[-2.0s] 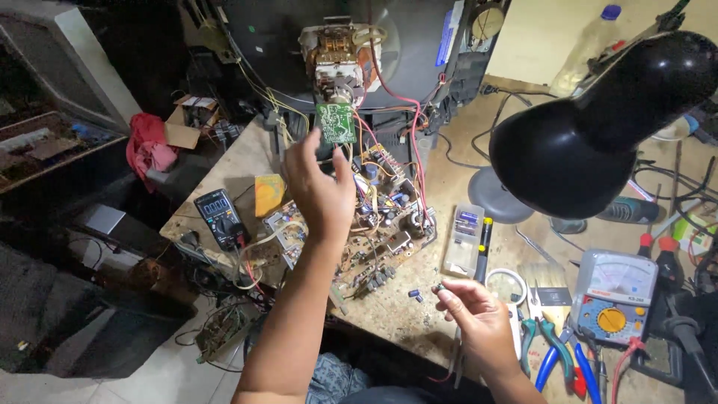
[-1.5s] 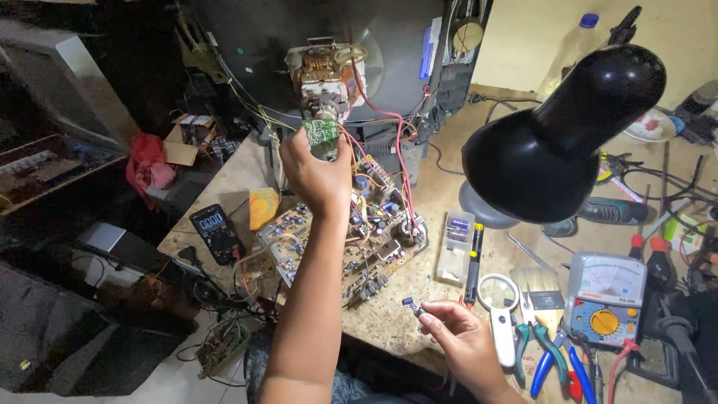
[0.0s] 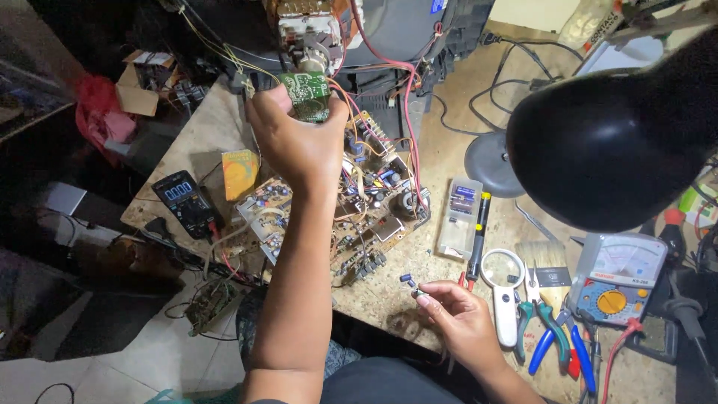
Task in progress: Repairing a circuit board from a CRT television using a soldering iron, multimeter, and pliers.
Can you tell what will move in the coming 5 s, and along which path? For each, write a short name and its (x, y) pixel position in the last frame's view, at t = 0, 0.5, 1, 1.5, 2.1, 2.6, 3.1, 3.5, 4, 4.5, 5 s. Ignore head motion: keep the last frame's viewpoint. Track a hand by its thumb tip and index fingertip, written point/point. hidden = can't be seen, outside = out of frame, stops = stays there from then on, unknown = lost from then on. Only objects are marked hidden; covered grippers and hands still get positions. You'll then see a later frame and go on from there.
small green CRT neck circuit board: (304, 90) (304, 93) (305, 94) (307, 91) (309, 92) (308, 99) (287, 174) (279, 186) (282, 189) (286, 188) (293, 187)
small green capacitor: (417, 293) (414, 283) (419, 288) (417, 289) (415, 294) (414, 294) (414, 275) (397, 264) (345, 208) (320, 209) (319, 210)
left hand: (329, 99)/(287, 96) (327, 101)/(286, 96) (328, 100)/(286, 95) (330, 98)/(290, 96) (335, 94)/(292, 97) (334, 100)/(295, 105) (315, 180)/(265, 158) (304, 197)/(260, 169) (306, 205)/(264, 176) (309, 206)/(270, 176) (315, 203)/(276, 178)
right hand: (422, 301)/(419, 291) (420, 290)/(419, 280) (423, 295)/(421, 286) (420, 296)/(417, 285) (416, 300)/(412, 290) (415, 301)/(413, 291) (414, 282)/(417, 268) (398, 270)/(398, 256) (348, 213)/(349, 202) (320, 214)/(324, 205) (322, 221)/(322, 214)

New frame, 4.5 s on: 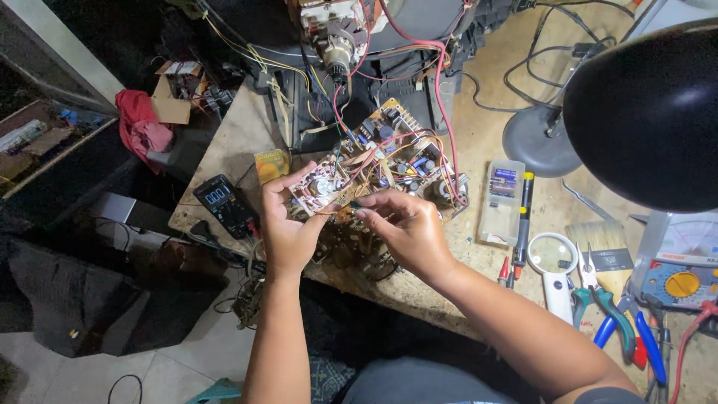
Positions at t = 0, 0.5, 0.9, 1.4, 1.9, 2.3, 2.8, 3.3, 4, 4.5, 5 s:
small green CRT neck circuit board: (320, 186) (326, 185) (329, 185) (329, 183) (332, 180) (332, 179) (335, 181) (334, 183) (338, 185) (341, 185) (342, 177)
small green capacitor: (355, 204) (353, 205) (355, 210) (359, 212) (366, 207) (358, 225) (357, 204) (353, 203) (353, 201) (353, 197) (350, 189)
left hand: (344, 202)/(303, 175) (349, 199)/(308, 176) (348, 197)/(311, 175) (349, 200)/(313, 171) (353, 198)/(315, 173) (353, 196)/(315, 173) (356, 195)/(319, 172) (354, 196)/(319, 175) (352, 198)/(323, 176) (345, 197)/(327, 176) (348, 197)/(310, 147)
right hand: (355, 210)/(358, 200) (358, 216)/(357, 210) (362, 219)/(360, 222) (366, 223)/(366, 223) (374, 216)/(369, 219) (368, 244)/(365, 243) (363, 219)/(362, 216) (358, 215)/(360, 215) (361, 209)/(356, 212) (362, 204)/(357, 202) (365, 199)/(355, 191)

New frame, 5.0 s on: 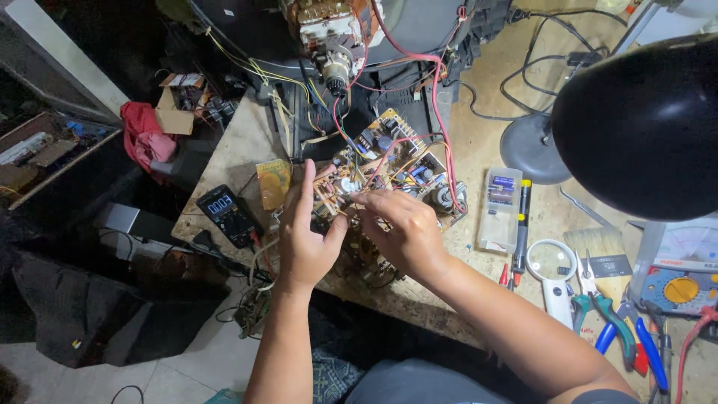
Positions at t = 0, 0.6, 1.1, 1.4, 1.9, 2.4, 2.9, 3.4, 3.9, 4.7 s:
small green CRT neck circuit board: (340, 187) (335, 185) (333, 178) (328, 153) (331, 139) (339, 101) (339, 105) (340, 100) stops
small green capacitor: (348, 199) (348, 192) (342, 184) (341, 157) (347, 141) hidden hidden hidden hidden hidden
left hand: (347, 206)/(309, 159) (344, 210)/(313, 163) (336, 198)/(308, 161) (334, 169)/(300, 140) (308, 142)/(308, 129) (303, 119)/(305, 100) (304, 121)/(304, 102) (306, 118)/(303, 96) (324, 126)/(300, 91) (347, 112)/(321, 74)
right hand: (363, 209)/(353, 201) (368, 213)/(355, 193) (357, 209)/(354, 184) (348, 179)/(348, 167) (353, 154)/(355, 146) (359, 107)/(362, 99) (358, 113)/(361, 105) (358, 107)/(362, 98) (356, 102)/(352, 88) (350, 119)/(355, 85)

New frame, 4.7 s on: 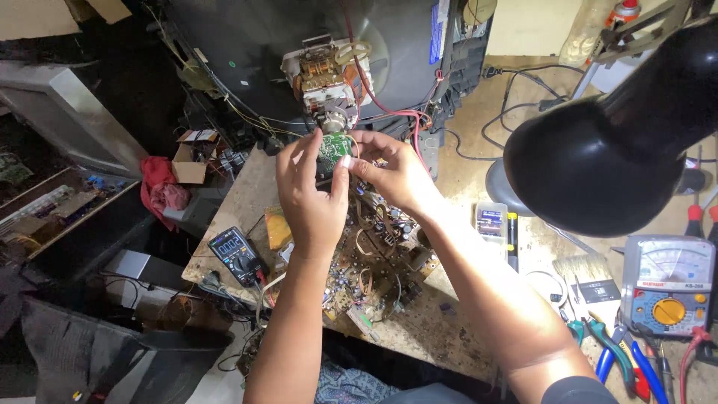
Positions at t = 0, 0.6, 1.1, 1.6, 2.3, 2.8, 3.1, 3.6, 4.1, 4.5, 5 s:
soldering iron: hidden hidden hidden hidden hidden outside outside outside (524, 277) (472, 213) (410, 312)
thin solder wire: hidden hidden hidden hidden hidden (365, 384) (360, 380) (347, 368) (327, 350) (274, 332) (400, 364)
left hand: (343, 159)/(320, 130) (347, 156)/(323, 129) (338, 150)/(320, 126) (325, 161)/(300, 137) (372, 368)/(369, 355) (375, 403)/(358, 380) outside outside (316, 346)/(319, 334) (234, 339)/(253, 311) (390, 358)/(377, 380)
right hand: (346, 164)/(349, 137) (348, 165)/(350, 140) (349, 165)/(348, 140) (352, 175)/(354, 140) (562, 378)/(557, 355) outside outside outside (536, 302)/(533, 270) (503, 235)/(498, 217) (422, 378)/(417, 371)

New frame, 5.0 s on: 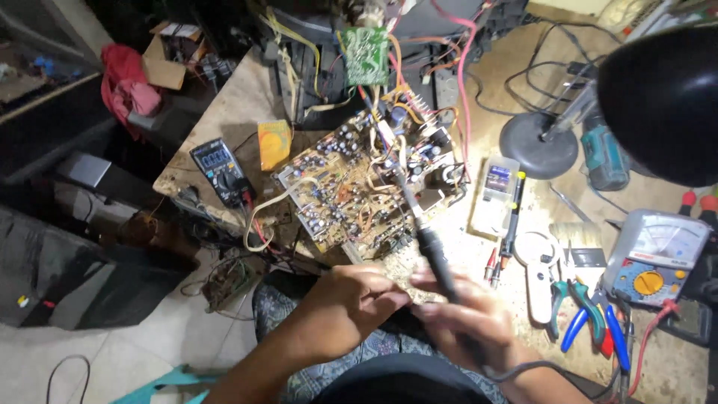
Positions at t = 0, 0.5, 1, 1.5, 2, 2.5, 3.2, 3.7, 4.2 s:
soldering iron: (432, 249) (465, 178) (486, 111) (459, 114) (453, 108) stops
thin solder wire: (408, 301) (379, 186) (349, 73) (359, 63) stops
left hand: (400, 293)/(382, 313) (363, 206)/(364, 198) (336, 96)/(334, 97) (346, 83)/(343, 84) (347, 80)/(342, 83) (347, 80)/(341, 82) stops
right hand: (430, 316)/(427, 309) (451, 234)/(446, 224) (510, 144)/(504, 108) (484, 133)/(482, 115) (470, 127)/(471, 108) stops

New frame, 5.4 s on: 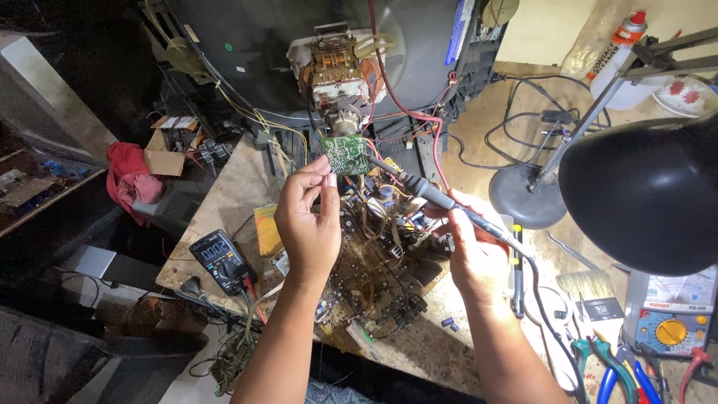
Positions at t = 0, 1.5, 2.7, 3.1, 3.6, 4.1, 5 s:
soldering iron: (431, 193) (430, 194) (443, 199) (666, 356) outside outside outside
thin solder wire: (338, 164) (339, 164) (334, 168) (371, 285) outside outside hidden
blue-handled cutting pliers: (626, 371) (626, 371) (626, 371) (626, 371) (626, 371) (626, 371) (638, 379)
left hand: (332, 178)/(326, 182) (334, 174)/(327, 180) (326, 180)/(322, 183) (325, 322)/(319, 310) (479, 386)/(471, 389) outside outside
right hand: (452, 211)/(451, 191) (450, 217)/(451, 194) (465, 224)/(466, 200) (692, 383)/(680, 357) outside outside (666, 395)/(677, 391)

